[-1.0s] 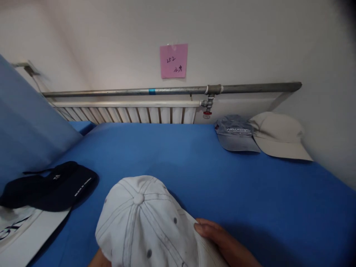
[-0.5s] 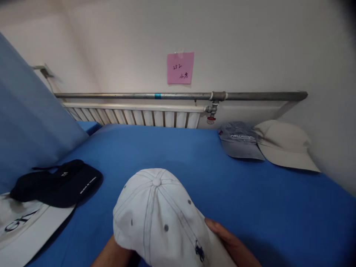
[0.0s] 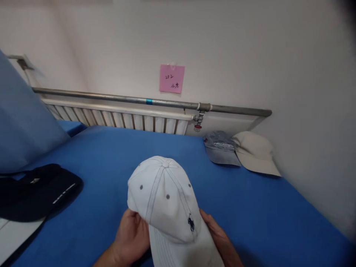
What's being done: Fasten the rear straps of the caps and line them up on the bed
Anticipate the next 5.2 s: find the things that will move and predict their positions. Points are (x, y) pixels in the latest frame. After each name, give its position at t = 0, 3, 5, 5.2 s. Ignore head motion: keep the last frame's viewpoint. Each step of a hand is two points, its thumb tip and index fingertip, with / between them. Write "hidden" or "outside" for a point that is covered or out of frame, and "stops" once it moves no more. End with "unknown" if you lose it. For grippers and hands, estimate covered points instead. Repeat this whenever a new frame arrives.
white baseball cap with navy polo logo: (170, 209) hidden (195, 141) (194, 141)

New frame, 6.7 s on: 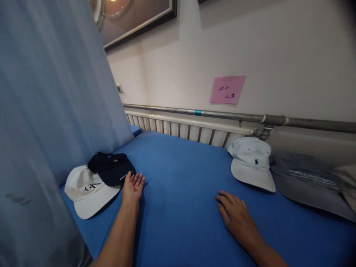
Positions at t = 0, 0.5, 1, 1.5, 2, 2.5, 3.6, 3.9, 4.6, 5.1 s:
dark navy baseball cap with metal buckle: (113, 168) (141, 152) (239, 262) (248, 263) (245, 246) (241, 240) (226, 242) stops
left hand: (131, 171)/(134, 170) (150, 168)/(149, 169) (197, 202)/(196, 194) (185, 185)/(185, 179) (217, 241)/(219, 231) (209, 239)/(214, 237) (205, 242)/(207, 238) (208, 247)/(206, 243) (205, 244)/(211, 246) (211, 241)/(208, 243)
right hand: (220, 201)/(214, 198) (223, 205)/(216, 201) (261, 244)/(251, 225) (263, 246)/(255, 236) (257, 236)/(251, 224) outside (258, 241)/(244, 231) (258, 251)/(252, 257) (235, 258)/(231, 259) (233, 261)/(230, 263)

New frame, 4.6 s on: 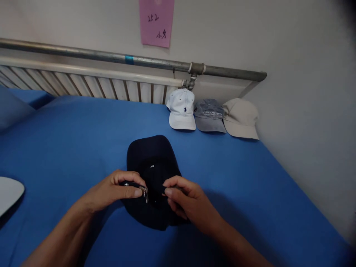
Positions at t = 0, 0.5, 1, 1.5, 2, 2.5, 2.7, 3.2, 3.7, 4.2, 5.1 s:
left hand: (142, 191)/(147, 190) (147, 186)/(145, 189) (147, 191)/(145, 198) (148, 194)/(144, 200) (149, 194)/(146, 201) (146, 195)/(146, 201) (146, 196)/(146, 203) (146, 193)/(148, 200) (145, 194)/(147, 201) (151, 190)/(151, 195) (146, 205)/(147, 195)
right hand: (164, 188)/(163, 190) (163, 191)/(161, 193) (163, 192)/(165, 193) (160, 197)/(163, 197) (159, 197)/(161, 197) (160, 196)/(161, 197) (159, 197)/(161, 199) (162, 194)/(163, 197) (161, 197)/(162, 200) (163, 195)/(165, 196) (162, 195)/(163, 197)

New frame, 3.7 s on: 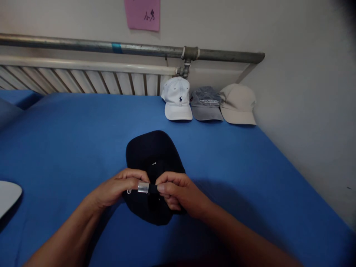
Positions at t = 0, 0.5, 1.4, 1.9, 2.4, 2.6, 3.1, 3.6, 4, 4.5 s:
left hand: (142, 186)/(145, 192) (148, 181)/(149, 186) (143, 196)/(144, 186) (149, 191)/(144, 183) (149, 183)/(145, 178) (150, 183)/(146, 178) (148, 182)/(145, 176) (146, 177)/(145, 177) (149, 179)/(147, 179) (148, 180)/(148, 178)
right hand: (158, 187)/(160, 190) (160, 186)/(162, 186) (158, 185)/(160, 187) (161, 183)/(163, 184) (162, 181)/(164, 182) (161, 182)/(163, 183) (162, 179)/(164, 180) (160, 182)/(161, 183) (159, 184)/(161, 184) (160, 185)/(161, 185)

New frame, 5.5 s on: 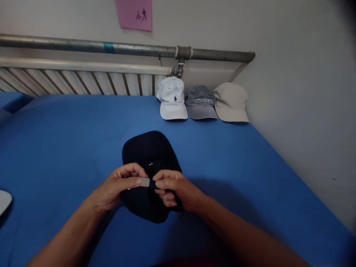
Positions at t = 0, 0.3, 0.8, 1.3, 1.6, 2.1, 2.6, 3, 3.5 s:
left hand: (145, 178)/(143, 179) (147, 179)/(145, 179) (149, 181)/(148, 180) (148, 184)/(144, 183) (150, 187)/(145, 185) (141, 193)/(141, 191) (146, 198)/(139, 205) (139, 199)/(132, 206) (129, 185)/(122, 193)
right hand: (155, 184)/(156, 183) (152, 185)/(155, 184) (155, 188)/(155, 180) (156, 191)/(156, 182) (155, 190)/(156, 184) (149, 205)/(148, 195) (154, 205)/(151, 202) (159, 204)/(154, 202) (174, 196)/(165, 185)

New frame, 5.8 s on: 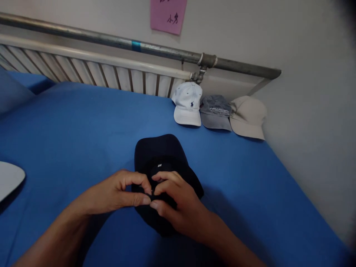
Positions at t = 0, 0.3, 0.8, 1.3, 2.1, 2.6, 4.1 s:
left hand: (148, 199)/(149, 200) (145, 205)/(155, 194) (148, 199)/(151, 201) (149, 186)/(158, 177) (157, 185)/(157, 174) stops
right hand: (154, 204)/(156, 200) (159, 202)/(161, 202) (164, 196)/(166, 199) (164, 190)/(167, 194) (166, 189)/(167, 198) (166, 190)/(166, 200) (168, 192)/(167, 196)

